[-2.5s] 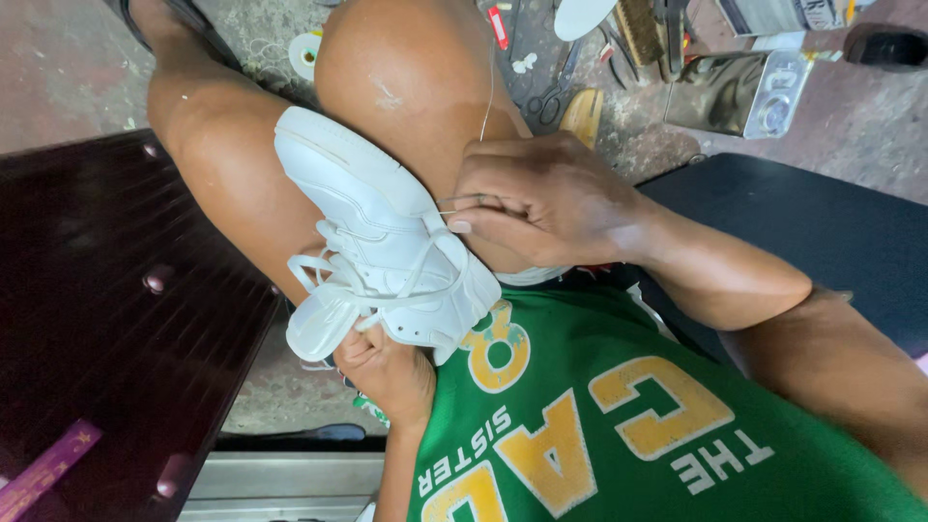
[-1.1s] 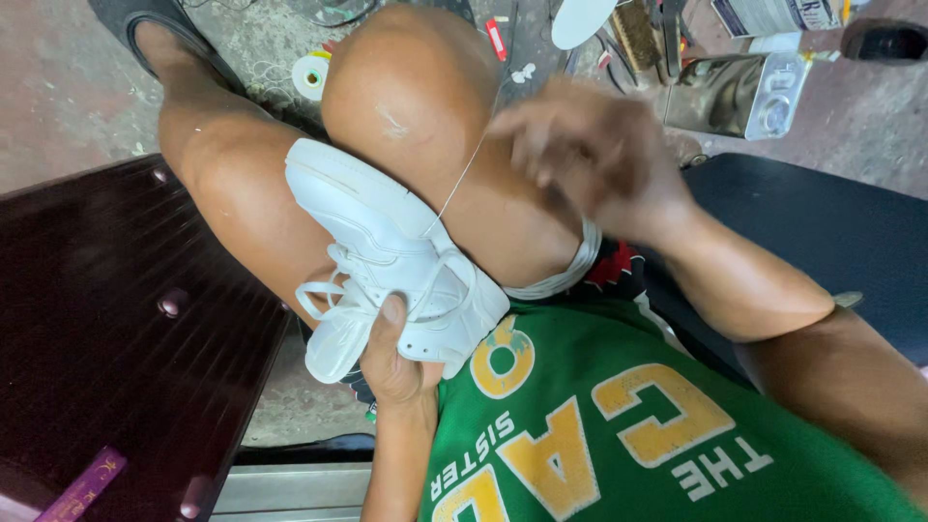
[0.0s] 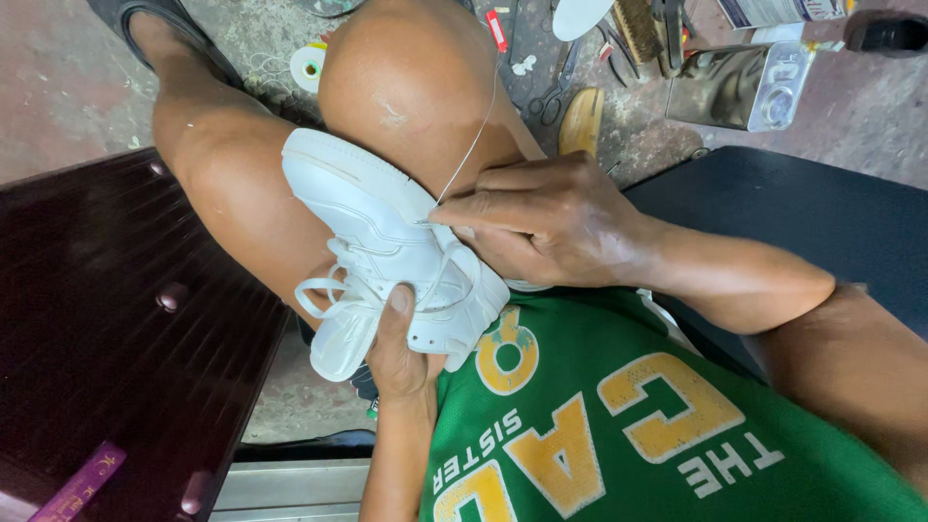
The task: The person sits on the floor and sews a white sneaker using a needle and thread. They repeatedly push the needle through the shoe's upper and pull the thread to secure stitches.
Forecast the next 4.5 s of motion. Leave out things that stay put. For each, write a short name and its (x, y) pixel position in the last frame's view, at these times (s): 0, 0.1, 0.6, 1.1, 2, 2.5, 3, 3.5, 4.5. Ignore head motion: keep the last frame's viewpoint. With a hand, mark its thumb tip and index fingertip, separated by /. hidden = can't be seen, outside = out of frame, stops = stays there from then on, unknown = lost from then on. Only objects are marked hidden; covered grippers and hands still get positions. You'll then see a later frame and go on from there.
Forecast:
white sneaker: (389, 254) (385, 254) (372, 255) (377, 254) (379, 271) (379, 271) (379, 271) (379, 271) (395, 279)
brass-handled sewing awl: (461, 228) (456, 228) hidden hidden (493, 210) (505, 201) (489, 206) (493, 214) hidden
white sewing thread: (467, 157) (462, 157) (465, 143) (475, 138) (340, 349) (389, 404) (362, 383) (371, 406) hidden
left hand: (403, 295)/(390, 241) (404, 291)/(392, 239) (433, 282)/(433, 245) (438, 274)/(437, 243) (260, 414)/(221, 404) (374, 442)/(368, 442) (377, 385)/(319, 365) (326, 470)/(340, 450) (412, 288)/(403, 251)
right hand: (467, 232)/(438, 210) (462, 237)/(435, 209) (490, 255)/(463, 206) (476, 230)/(453, 213) (476, 230)/(477, 220) (475, 220)/(475, 207) (465, 224)/(463, 211) (454, 229)/(450, 215) (454, 259)/(463, 234)

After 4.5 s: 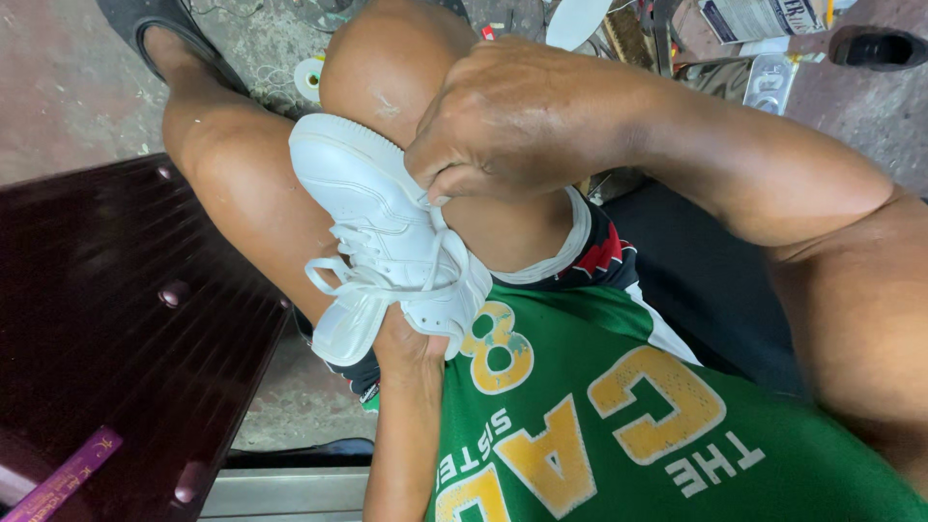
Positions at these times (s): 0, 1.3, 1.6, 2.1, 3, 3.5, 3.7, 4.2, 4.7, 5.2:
white sneaker: (387, 239) (391, 230) (390, 231) (390, 235) (442, 222) (445, 209) (459, 195) (460, 183) (398, 228) (377, 235)
brass-handled sewing awl: hidden hidden hidden (517, 78) (491, 166) (475, 219) (478, 216) (485, 207) (492, 187) (467, 165)
white sewing thread: hidden hidden (448, 162) (464, 144) (445, 184) (437, 235) (447, 196) (455, 129) (461, 190) (452, 158)
left hand: (408, 263)/(400, 231) (426, 262)/(408, 226) (418, 258)/(403, 223) (406, 357)/(401, 323) (366, 240)/(344, 216) (470, 231)/(400, 145) (486, 228)/(379, 143) (480, 223)/(353, 139) (387, 358)/(289, 323) (361, 361)/(370, 401)
right hand: (440, 207)/(449, 186) (446, 203)/(478, 154) (446, 189)/(488, 135) (509, 108)/(557, 72) (458, 231)/(437, 175) (459, 244)/(464, 222) (475, 179)/(476, 160) (515, 184)/(488, 140) (455, 229)/(427, 150) (415, 226)/(400, 143)

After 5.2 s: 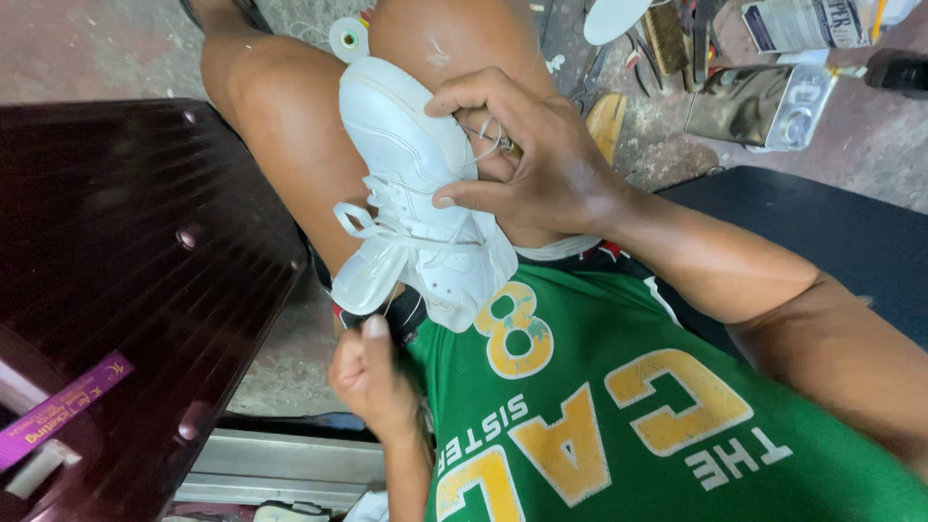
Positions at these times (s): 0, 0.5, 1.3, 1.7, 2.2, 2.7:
white sneaker: (420, 200) (415, 208) (408, 208) (398, 203) (407, 201) (409, 217)
brass-handled sewing awl: (503, 145) (496, 156) (485, 165) (533, 175) (481, 162) (467, 168)
white sewing thread: (483, 139) (463, 146) (508, 83) (465, 136) (502, 89) hidden
left hand: (366, 334)/(371, 375) (319, 350)/(316, 348) (411, 269)/(431, 267) (399, 266)/(421, 266) (403, 274)/(394, 277) (429, 262)/(423, 286)
right hand: (442, 202)/(439, 114) (439, 198)/(433, 112) (434, 219)/(416, 125) (513, 240)/(471, 97) (467, 192)/(489, 164) (414, 184)/(440, 179)

